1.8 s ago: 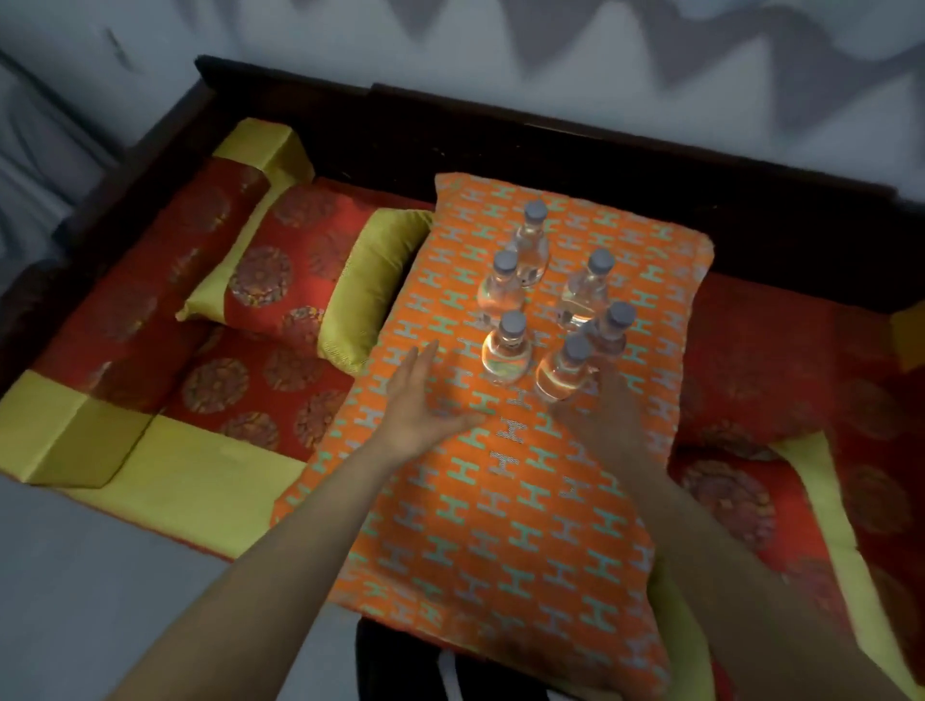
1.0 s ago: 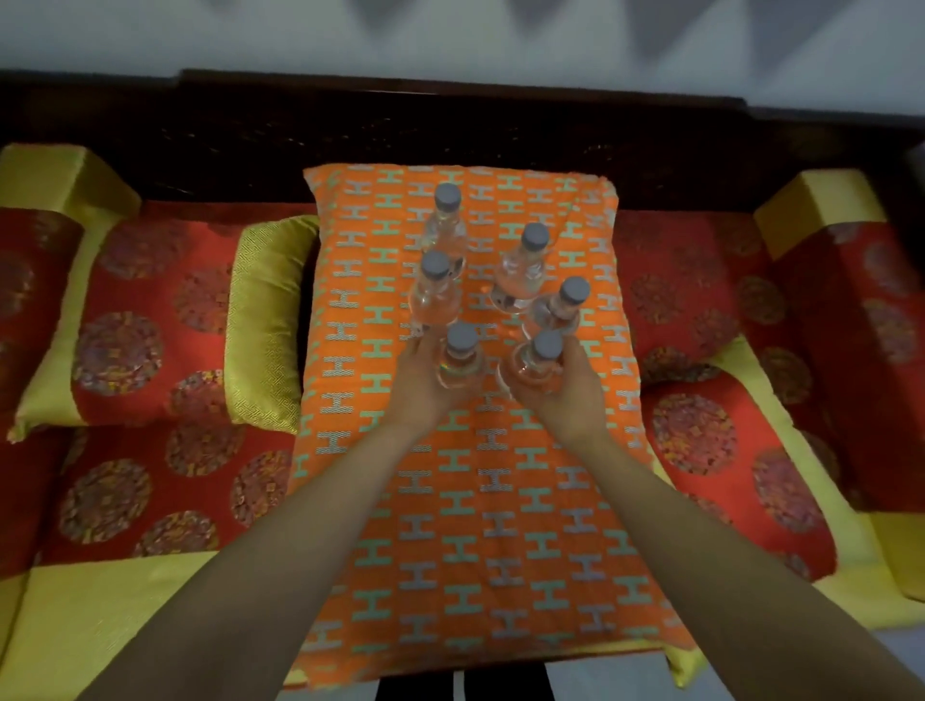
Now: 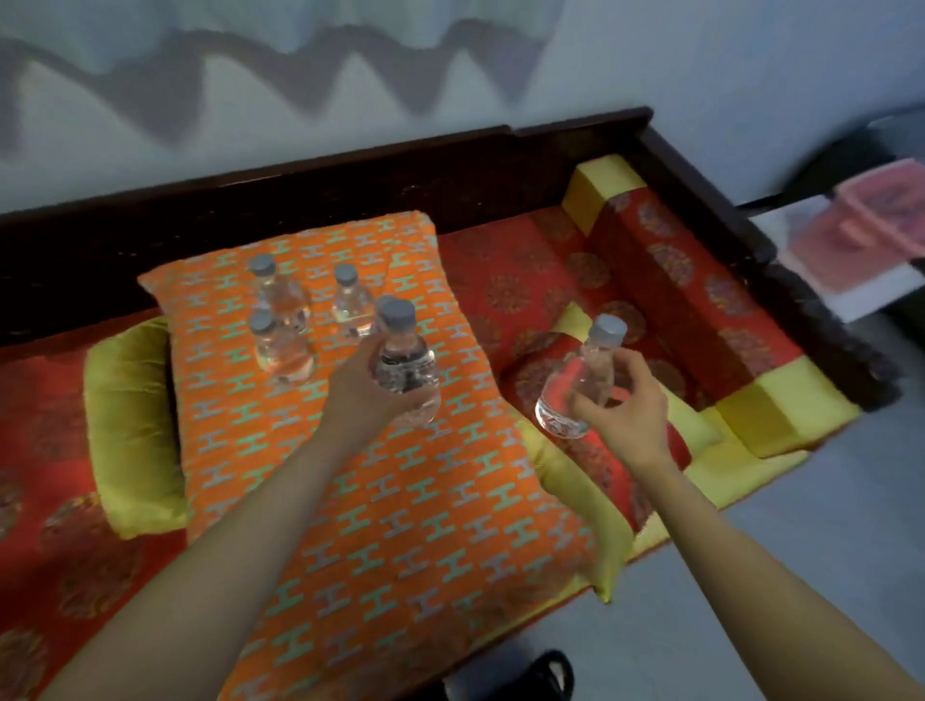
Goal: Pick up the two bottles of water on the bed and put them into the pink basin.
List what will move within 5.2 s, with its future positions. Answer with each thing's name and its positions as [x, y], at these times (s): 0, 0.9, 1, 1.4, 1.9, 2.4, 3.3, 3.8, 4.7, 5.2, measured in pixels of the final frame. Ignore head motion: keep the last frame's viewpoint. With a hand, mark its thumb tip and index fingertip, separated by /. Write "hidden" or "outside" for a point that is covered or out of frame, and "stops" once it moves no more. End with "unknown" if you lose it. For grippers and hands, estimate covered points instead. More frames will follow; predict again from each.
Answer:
clear water bottle with grey cap: [406, 364] [877, 379] [901, 369] outside outside outside outside outside [882, 229] [872, 236]
clear water bottle with grey cap: [580, 380] outside outside outside outside outside outside outside [887, 230] [889, 229]
left hand: [435, 390]/[405, 342] [895, 420]/[875, 355] [924, 409]/[897, 344] outside outside outside outside outside [884, 233]/[893, 223] [884, 237]/[877, 231]
right hand: [563, 395]/[591, 361] outside outside outside outside outside outside outside [897, 232]/[883, 225] [908, 234]/[881, 222]

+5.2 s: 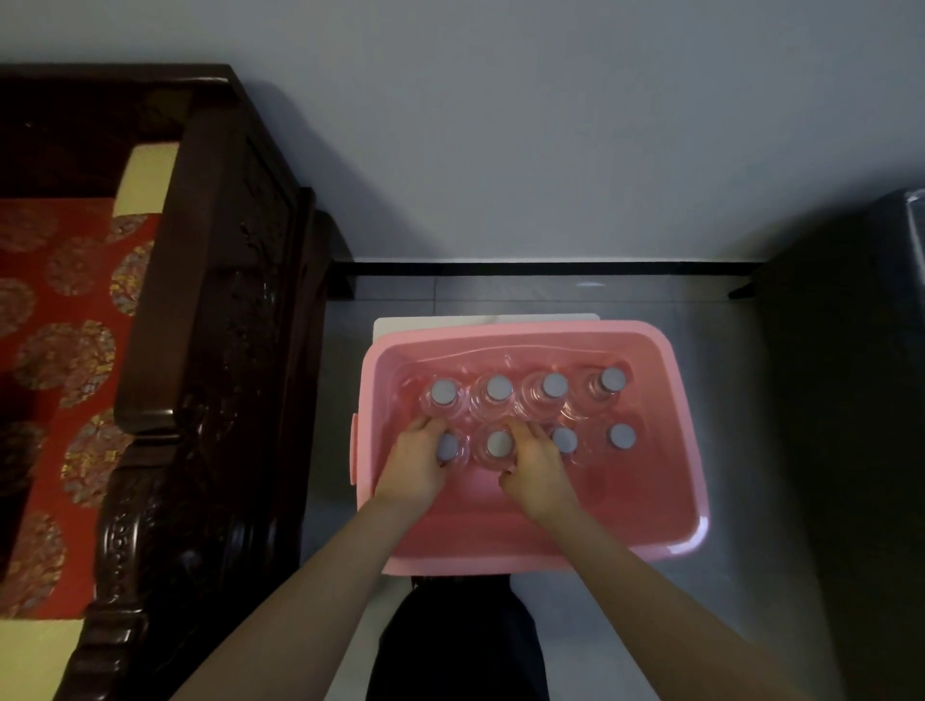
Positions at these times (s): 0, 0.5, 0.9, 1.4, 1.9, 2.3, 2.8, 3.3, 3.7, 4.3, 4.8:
left hand: [447, 462]/[450, 442] [419, 323]/[416, 308] outside outside unknown
right hand: [512, 474]/[499, 424] [554, 333]/[558, 312] [325, 329]/[327, 322] outside outside outside outside outside outside outside outside

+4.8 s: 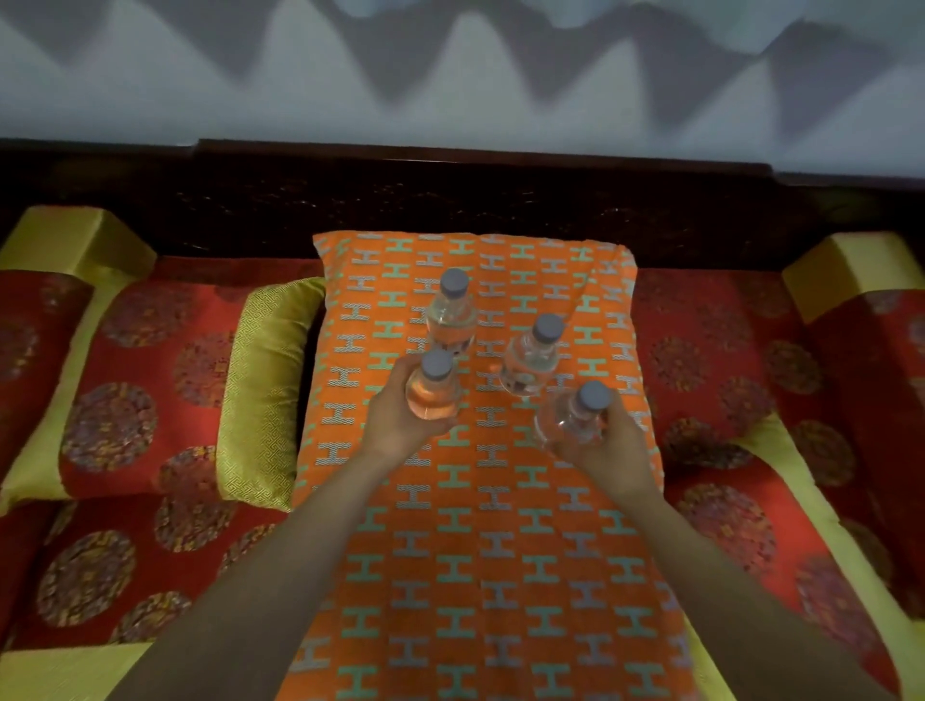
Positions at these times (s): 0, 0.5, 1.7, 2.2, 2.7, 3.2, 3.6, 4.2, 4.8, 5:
clear water bottle with grey cap: [434, 386] [412, 398] outside outside outside outside outside outside outside outside
clear water bottle with grey cap: [572, 416] [615, 409] outside outside outside outside outside outside outside outside
left hand: [462, 415]/[431, 359] [439, 444]/[414, 386] outside outside outside outside outside outside outside outside
right hand: [545, 442]/[575, 393] [589, 431]/[623, 399] outside unknown

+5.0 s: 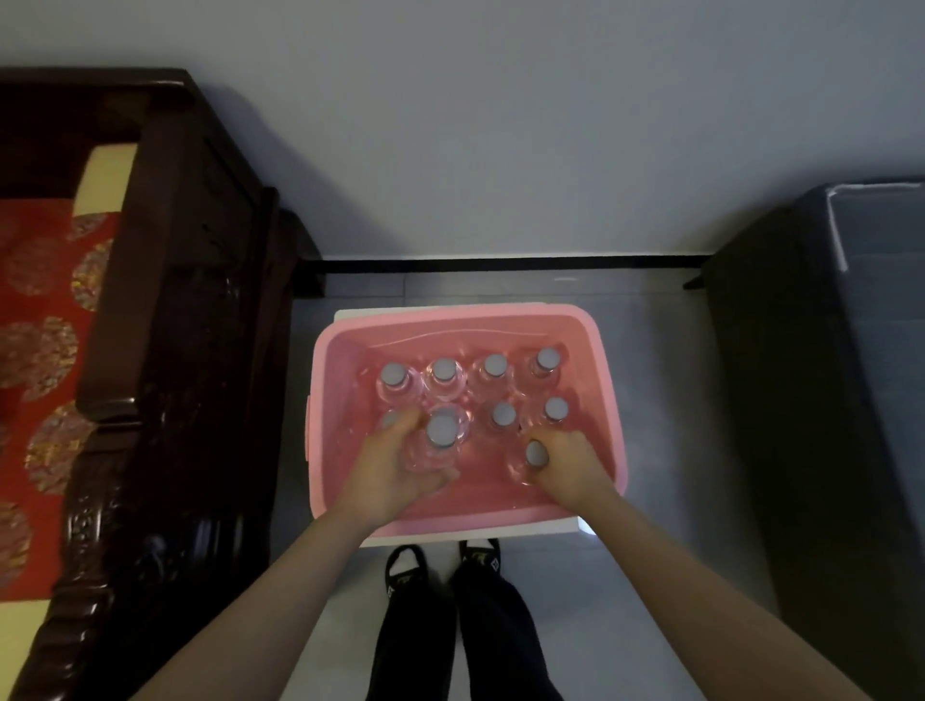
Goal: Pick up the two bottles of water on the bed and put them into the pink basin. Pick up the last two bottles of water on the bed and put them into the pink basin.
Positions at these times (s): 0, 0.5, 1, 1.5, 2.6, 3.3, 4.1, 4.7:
clear water bottle with grey cap: [437, 442] [447, 471] [479, 463] [484, 462] hidden hidden hidden hidden
left hand: [458, 477]/[447, 420] [453, 482]/[447, 476] [482, 472]/[488, 450] [489, 475]/[498, 442] unknown
right hand: [531, 469]/[529, 456] [532, 463]/[526, 455] [539, 469]/[543, 466] [551, 459]/[566, 461] outside outside outside outside

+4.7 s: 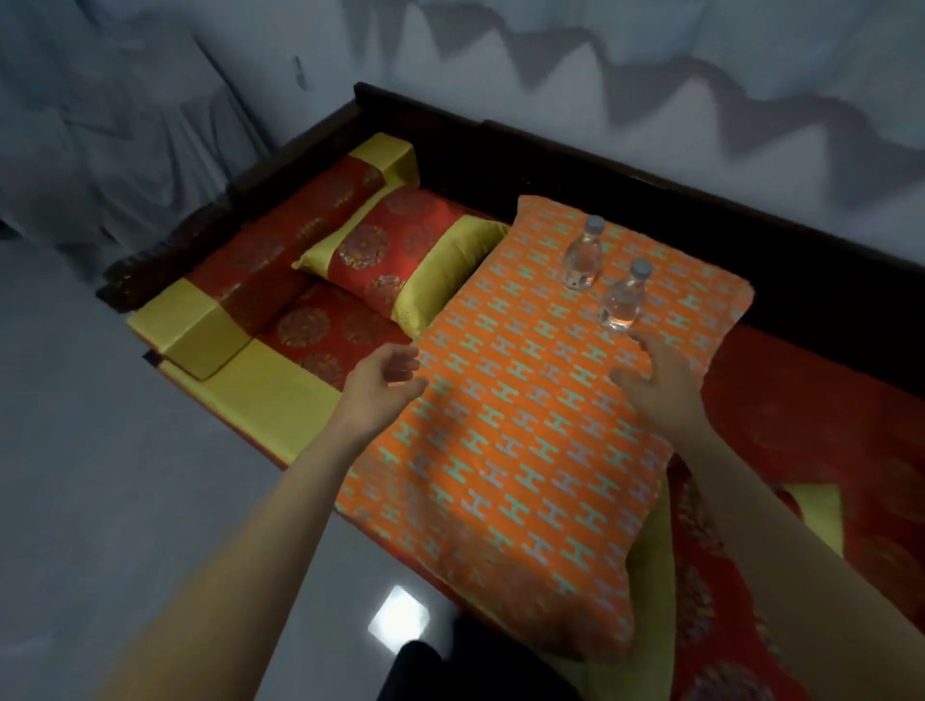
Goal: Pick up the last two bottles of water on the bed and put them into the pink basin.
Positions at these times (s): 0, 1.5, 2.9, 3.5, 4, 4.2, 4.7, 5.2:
clear water bottle with grey cap: [584, 256] [575, 259] outside outside outside hidden outside outside
clear water bottle with grey cap: [624, 298] [641, 307] outside hidden hidden hidden hidden hidden
left hand: [426, 382]/[418, 357] [583, 280]/[587, 252] outside outside outside unknown
right hand: [611, 374]/[626, 336] [616, 305]/[655, 295] unknown

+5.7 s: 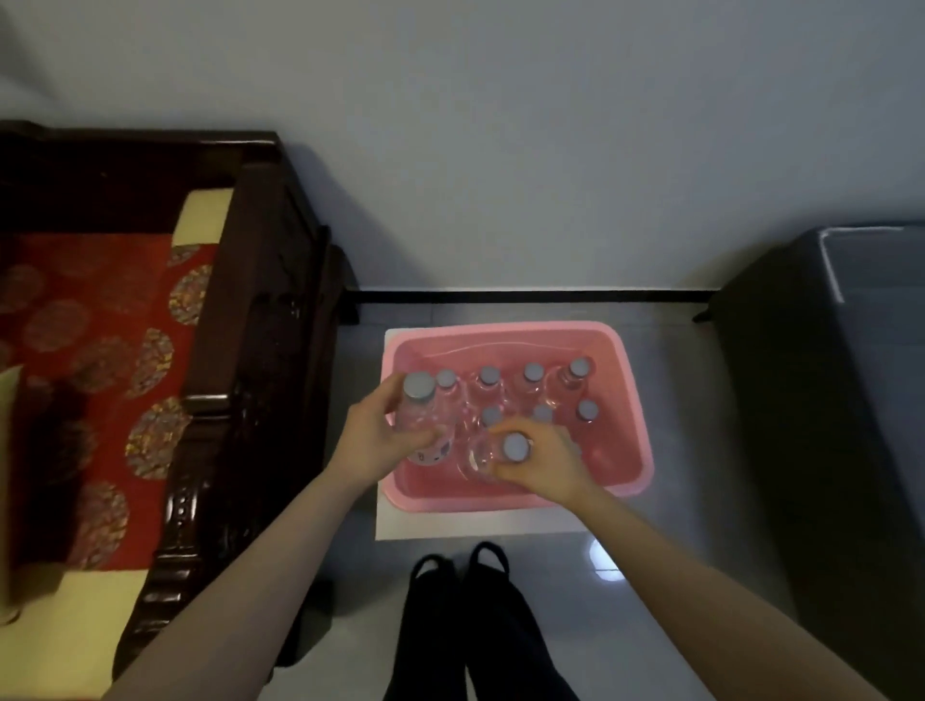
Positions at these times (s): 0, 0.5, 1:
clear water bottle with grey cap: [423, 419] [423, 439] [426, 452]
clear water bottle with grey cap: [497, 452] [474, 462] [469, 460]
left hand: [442, 436]/[431, 386] [440, 450]/[435, 415] [409, 452]/[419, 437]
right hand: [489, 475]/[485, 437] [492, 463]/[483, 465] [483, 459]/[471, 455]

